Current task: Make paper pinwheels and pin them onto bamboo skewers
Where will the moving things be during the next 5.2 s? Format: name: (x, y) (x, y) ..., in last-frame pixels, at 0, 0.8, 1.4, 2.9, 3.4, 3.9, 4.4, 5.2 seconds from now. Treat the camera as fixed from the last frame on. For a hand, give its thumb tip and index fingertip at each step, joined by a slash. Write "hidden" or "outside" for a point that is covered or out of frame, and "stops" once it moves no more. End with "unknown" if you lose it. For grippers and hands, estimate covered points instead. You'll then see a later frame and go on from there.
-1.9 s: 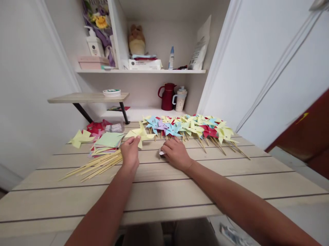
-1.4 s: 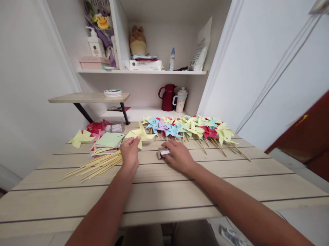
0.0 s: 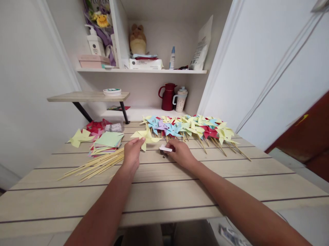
yellow paper pinwheel: (146, 137) (142, 136) (142, 136) (160, 140) (159, 139) stops
small thumbtack box: (165, 150) (159, 144) stops
left hand: (147, 138)/(144, 138) (142, 136)/(139, 137) (143, 136)/(139, 138) (160, 144)/(159, 146) (160, 143)/(157, 147) (161, 142)/(158, 145) (162, 141)/(158, 141) (160, 141)/(157, 144)
right hand: (167, 151)/(168, 152) (168, 141)/(163, 141) (170, 142)/(168, 133) (164, 139)/(162, 132) (161, 142)/(160, 141) (162, 140)/(162, 141) (163, 139)/(161, 139) (163, 139)/(166, 143)

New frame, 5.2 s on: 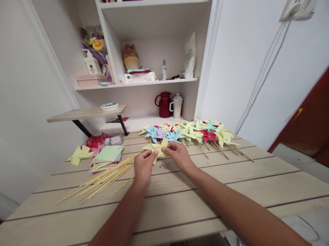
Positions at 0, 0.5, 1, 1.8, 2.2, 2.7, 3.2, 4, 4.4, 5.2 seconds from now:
yellow paper pinwheel: (157, 148) (152, 149) (149, 148) (149, 147) (149, 147) (149, 147) (151, 148) (157, 146) (159, 147) (160, 147)
left hand: (160, 152)/(157, 154) (153, 151)/(149, 151) (149, 149)/(145, 149) (149, 149)/(145, 149) (149, 149)/(146, 150) (149, 149)/(145, 149) (151, 149)/(149, 153) (156, 150)/(155, 152) (158, 151)/(157, 153) (159, 151)/(159, 152)
right hand: (162, 149)/(166, 153) (167, 151)/(166, 151) (173, 161)/(170, 162) (172, 166)/(167, 169) (172, 166)/(168, 168) (172, 166)/(169, 169) (165, 154)/(165, 155) (162, 152)/(162, 153) stops

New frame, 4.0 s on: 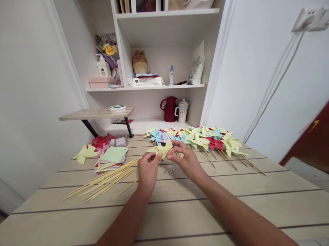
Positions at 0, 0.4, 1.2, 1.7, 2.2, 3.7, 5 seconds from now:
yellow paper pinwheel: (163, 150) (165, 151) (165, 151) (165, 151) (165, 151) (164, 151) (153, 154)
left hand: (162, 154)/(160, 156) (163, 155)/(162, 157) (165, 155)/(164, 156) (166, 154)/(164, 155) (166, 154)/(164, 153) (166, 153)/(163, 153) (154, 155)/(151, 157)
right hand: (168, 156)/(168, 157) (168, 156)/(168, 158) (169, 155)/(170, 157) (169, 156)/(169, 159) (169, 155)/(170, 157) (169, 154)/(167, 156) (177, 147)/(176, 141)

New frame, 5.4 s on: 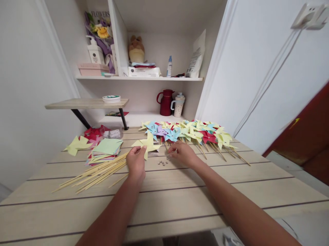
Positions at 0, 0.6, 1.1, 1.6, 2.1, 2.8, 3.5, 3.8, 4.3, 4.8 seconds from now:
right hand: (171, 155)/(169, 154) (172, 158)/(168, 159) (171, 163)/(168, 166) (167, 174)/(168, 172) (168, 167)/(168, 168) (169, 167)/(170, 163) (168, 164)/(172, 165) (169, 164)/(170, 166) (171, 168)/(169, 167) (170, 168)/(168, 167)

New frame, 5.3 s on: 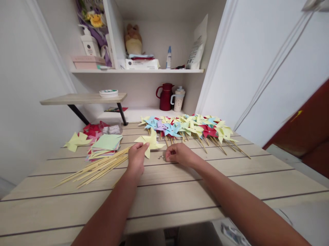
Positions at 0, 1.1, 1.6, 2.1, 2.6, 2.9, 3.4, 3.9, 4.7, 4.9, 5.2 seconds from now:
yellow paper pinwheel: (151, 143) (162, 138) (163, 139) (164, 140) (164, 140) (164, 141) (165, 143) (166, 144) (165, 144) (164, 143) (163, 141)
metal thumbtack: (167, 158) (164, 142) (165, 143) hidden hidden hidden hidden hidden hidden (163, 142) (162, 141)
left hand: (151, 142)/(148, 145) (162, 143)/(160, 143) (162, 143)/(161, 145) (163, 143)/(164, 144) (162, 142)/(162, 141) (162, 142)/(162, 140) (162, 143)/(164, 141) (161, 143)/(165, 142) (164, 144)/(165, 142) (162, 142)/(161, 140) (161, 142)/(159, 140)
right hand: (169, 159)/(168, 160) (165, 143)/(166, 146) (166, 143)/(167, 146) (167, 143)/(168, 146) (166, 142)/(168, 123) (165, 141)/(163, 131) (166, 141)/(164, 142) (165, 141)/(164, 142) (165, 142)/(163, 139) (167, 139)/(162, 130) (170, 134)/(168, 125)

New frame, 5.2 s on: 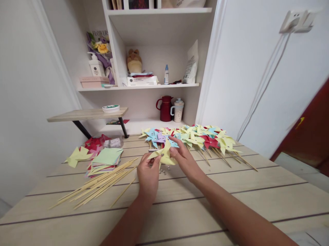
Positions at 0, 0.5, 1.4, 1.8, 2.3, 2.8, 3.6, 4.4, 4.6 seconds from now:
yellow paper pinwheel: (163, 154) (167, 153) (164, 153) (164, 154) (170, 155) (170, 159) (169, 152) stops
left hand: (161, 156)/(160, 154) (163, 157)/(163, 156) (165, 156)/(163, 157) (163, 155)/(161, 157) (162, 158)/(165, 157) (162, 162)/(168, 158) (160, 158)/(159, 148) (106, 181)/(111, 181) (117, 182)/(118, 185)
right hand: (169, 148)/(168, 138) (166, 156)/(165, 153) (167, 152)/(166, 153) (168, 151)/(167, 156) (168, 157)/(169, 157) (170, 155)/(169, 158) (174, 150)/(175, 150) stops

